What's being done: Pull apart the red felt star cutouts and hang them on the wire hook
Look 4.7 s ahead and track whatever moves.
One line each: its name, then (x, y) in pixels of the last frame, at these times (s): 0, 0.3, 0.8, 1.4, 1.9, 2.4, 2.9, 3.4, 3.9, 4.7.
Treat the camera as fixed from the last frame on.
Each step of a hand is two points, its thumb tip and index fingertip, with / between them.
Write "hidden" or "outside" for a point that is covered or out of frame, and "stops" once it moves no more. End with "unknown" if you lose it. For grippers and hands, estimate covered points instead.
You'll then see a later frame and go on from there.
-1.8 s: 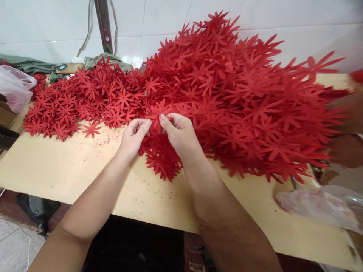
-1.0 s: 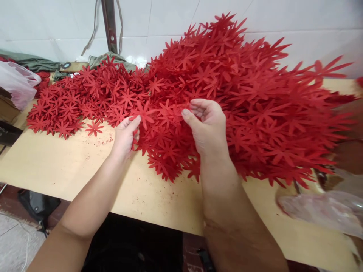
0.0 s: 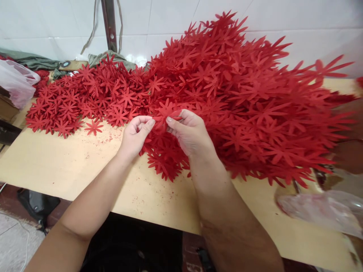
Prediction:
stack of red felt star cutouts: (166, 113) (161, 114) (155, 119) (157, 119) (157, 119) (160, 116) (165, 118) (160, 117) (151, 125) (164, 121)
left hand: (159, 119)/(153, 123) (159, 121)/(154, 118) (153, 117)/(147, 127) (159, 123)/(152, 127) (158, 122)/(154, 122) (156, 122)/(153, 125) (141, 116)/(138, 115) (157, 119)/(157, 121) (144, 116)/(142, 121) (139, 113)/(137, 120)
right hand: (163, 118)/(171, 119) (156, 120)/(167, 121) (157, 122)/(162, 126) (155, 121)/(159, 115) (154, 121)/(165, 133) (154, 115)/(161, 132) (157, 121)/(165, 129) (152, 121)/(159, 131) (147, 127)/(151, 134) (156, 118)/(164, 126)

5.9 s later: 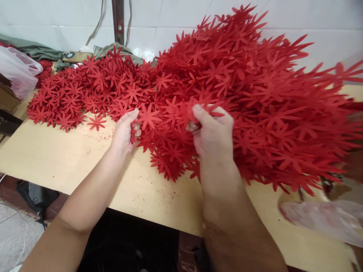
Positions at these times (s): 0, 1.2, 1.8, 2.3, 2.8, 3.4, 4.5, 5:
stack of red felt star cutouts: (196, 113) (161, 123) (187, 115) (179, 114) (161, 123) (181, 116) (219, 117) (175, 115)
left hand: (142, 107)/(139, 117) (158, 115)/(156, 120) (133, 101)/(132, 116) (149, 105)/(144, 124) (156, 109)/(144, 127) (147, 104)/(143, 123) (139, 103)/(138, 122) (163, 115)/(161, 114)
right hand: (192, 103)/(198, 113) (155, 124)/(153, 128) (179, 111)/(181, 122) (180, 107)/(185, 128) (156, 124)/(159, 129) (177, 108)/(178, 118) (225, 95)/(226, 108) (167, 116)/(173, 123)

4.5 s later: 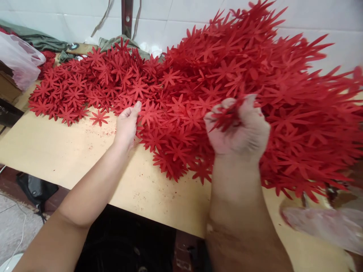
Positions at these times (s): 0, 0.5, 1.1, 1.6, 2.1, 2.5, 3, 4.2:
stack of red felt star cutouts: (228, 116) (181, 112) (174, 119) (172, 118) (169, 120) (167, 121) (168, 118) (172, 117)
left hand: (145, 99)/(142, 118) (169, 112)/(166, 111) (147, 105)/(146, 110) (177, 122)/(172, 121) (171, 116)/(166, 114) (167, 119)/(166, 118) (162, 111)/(158, 115) (167, 111)/(162, 115)
right hand: (237, 93)/(236, 107) (172, 113)/(178, 121) (168, 117)/(171, 123) (170, 111)/(181, 130) (159, 123)/(167, 130) (160, 123)/(168, 130) (171, 114)/(174, 122) (168, 112)/(169, 122)

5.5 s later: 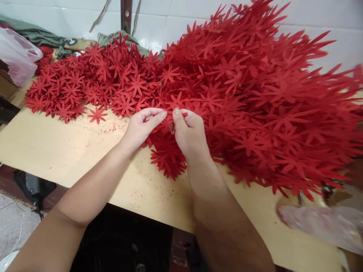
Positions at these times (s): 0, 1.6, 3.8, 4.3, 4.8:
stack of red felt star cutouts: (173, 113) (164, 114) (147, 120) (167, 110) (187, 108)
left hand: (169, 112)/(166, 114) (160, 107)/(156, 115) (129, 92)/(152, 110) (169, 116)/(163, 117) (154, 106)/(148, 112)
right hand: (172, 105)/(180, 127) (160, 118)/(157, 122) (139, 128)/(145, 124) (169, 108)/(172, 127) (188, 105)/(195, 101)

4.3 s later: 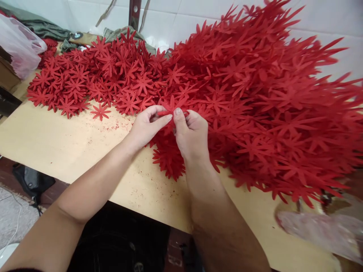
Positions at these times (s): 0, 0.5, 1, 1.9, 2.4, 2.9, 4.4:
stack of red felt star cutouts: (173, 110) (193, 108) (173, 112) (189, 115) (188, 113) (183, 111) (181, 115)
left hand: (175, 116)/(168, 116) (160, 105)/(153, 110) (170, 108)/(161, 119) (170, 123)/(172, 119) (167, 119)/(170, 118) (163, 117)/(168, 116) (164, 104)/(169, 105)
right hand: (176, 107)/(177, 127) (195, 105)/(202, 101) (167, 113)/(167, 115) (202, 105)/(200, 111) (192, 107)/(192, 118) (186, 105)/(184, 118) (184, 107)/(190, 115)

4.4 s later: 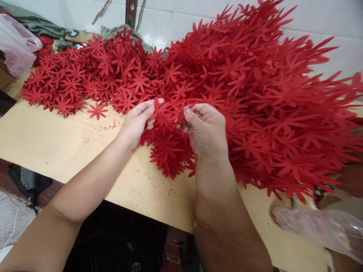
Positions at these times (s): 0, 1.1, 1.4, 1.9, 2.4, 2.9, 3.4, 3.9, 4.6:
stack of red felt star cutouts: (177, 114) (178, 111) (191, 109) (179, 110) (176, 114) (165, 115) (184, 114) (188, 108) (182, 106)
left hand: (160, 103)/(165, 103) (171, 118)/(167, 120) (173, 117)/(170, 116) (175, 118)/(171, 120) (168, 116)/(169, 108) (168, 112)/(162, 111) (175, 121)/(172, 118) (166, 110)/(155, 122) (169, 112)/(156, 114)
right hand: (180, 106)/(186, 113) (181, 102)/(184, 117) (201, 100)/(195, 113) (184, 104)/(182, 109) (184, 107)/(184, 96) (159, 119)/(164, 115) (194, 105)/(200, 107) (202, 89)/(194, 116) (185, 104)/(186, 105)

